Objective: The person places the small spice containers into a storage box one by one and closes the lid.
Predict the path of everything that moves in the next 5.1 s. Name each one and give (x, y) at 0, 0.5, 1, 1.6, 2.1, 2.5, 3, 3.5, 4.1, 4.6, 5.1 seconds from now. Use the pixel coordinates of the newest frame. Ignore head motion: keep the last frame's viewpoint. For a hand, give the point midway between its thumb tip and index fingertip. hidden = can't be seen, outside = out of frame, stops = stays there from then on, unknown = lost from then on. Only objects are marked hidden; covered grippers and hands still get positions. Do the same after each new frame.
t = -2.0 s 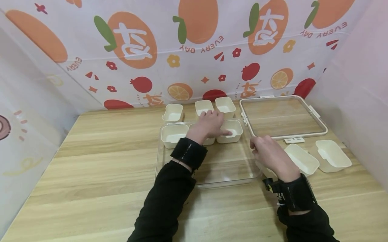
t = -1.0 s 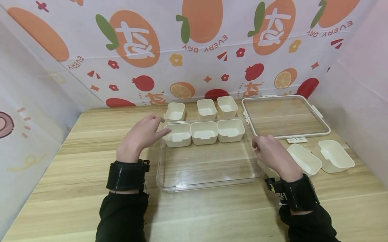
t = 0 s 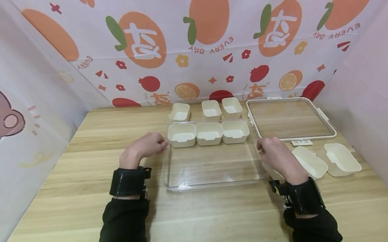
small cream plastic container: (180, 113) (180, 113) (180, 113) (180, 113) (180, 113) (180, 113) (179, 113) (178, 115) (177, 111) (181, 100) (178, 107)
right hand: (251, 151) (251, 151) (252, 129) (205, 91) (181, 105) (180, 114) (177, 116) (177, 115) (177, 110) (186, 96) (188, 100)

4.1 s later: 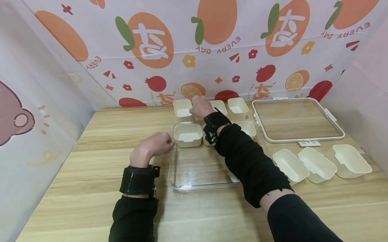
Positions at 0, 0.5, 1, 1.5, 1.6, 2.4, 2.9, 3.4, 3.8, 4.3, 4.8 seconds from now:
small cream plastic container: (184, 110) (187, 99) (186, 106) (190, 121) (191, 124) (193, 145) (190, 151) stops
right hand: (183, 109) (193, 95) (195, 100) (197, 111) (197, 112) (196, 131) (189, 137) stops

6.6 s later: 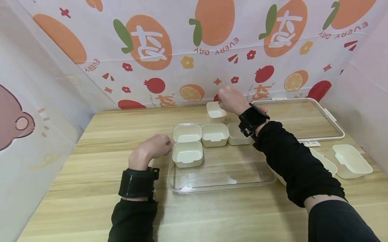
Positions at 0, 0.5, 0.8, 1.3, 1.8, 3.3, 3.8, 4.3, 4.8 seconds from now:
small cream plastic container: (216, 112) (216, 112) (216, 112) (214, 113) (214, 113) (209, 103) (207, 113) (209, 120) (213, 132)
right hand: (212, 102) (215, 107) (215, 111) (215, 111) (214, 112) (216, 99) (216, 106) (216, 112) (218, 123)

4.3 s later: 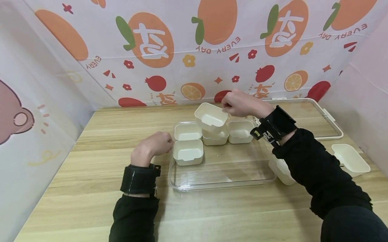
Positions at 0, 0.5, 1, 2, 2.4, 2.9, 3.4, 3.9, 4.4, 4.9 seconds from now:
small cream plastic container: (212, 118) (215, 130) (216, 140) (218, 149) stops
right hand: (218, 110) (219, 121) (219, 130) (217, 135) (215, 137) (214, 137) (214, 137) (219, 115) (234, 94) (241, 98)

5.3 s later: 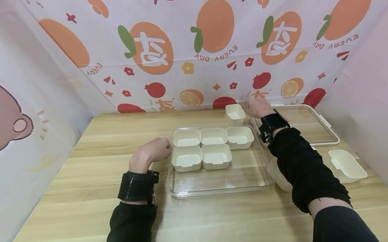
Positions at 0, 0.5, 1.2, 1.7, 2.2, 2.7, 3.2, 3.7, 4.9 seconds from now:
small cream plastic container: (235, 114) (235, 114) (238, 116) (237, 115) (238, 112) (240, 103) (245, 102) (246, 107) (247, 136)
right hand: (239, 111) (237, 116) (241, 118) (241, 119) (242, 112) (247, 103) (252, 101) (253, 104) (250, 128)

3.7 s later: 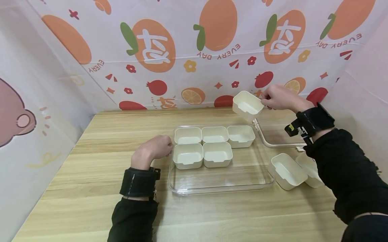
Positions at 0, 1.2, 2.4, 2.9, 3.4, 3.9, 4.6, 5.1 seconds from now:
small cream plastic container: (248, 106) (249, 135) (248, 147) stops
right hand: (255, 104) (252, 127) (249, 135) (247, 137) (245, 138) (246, 138) (259, 132) (283, 141)

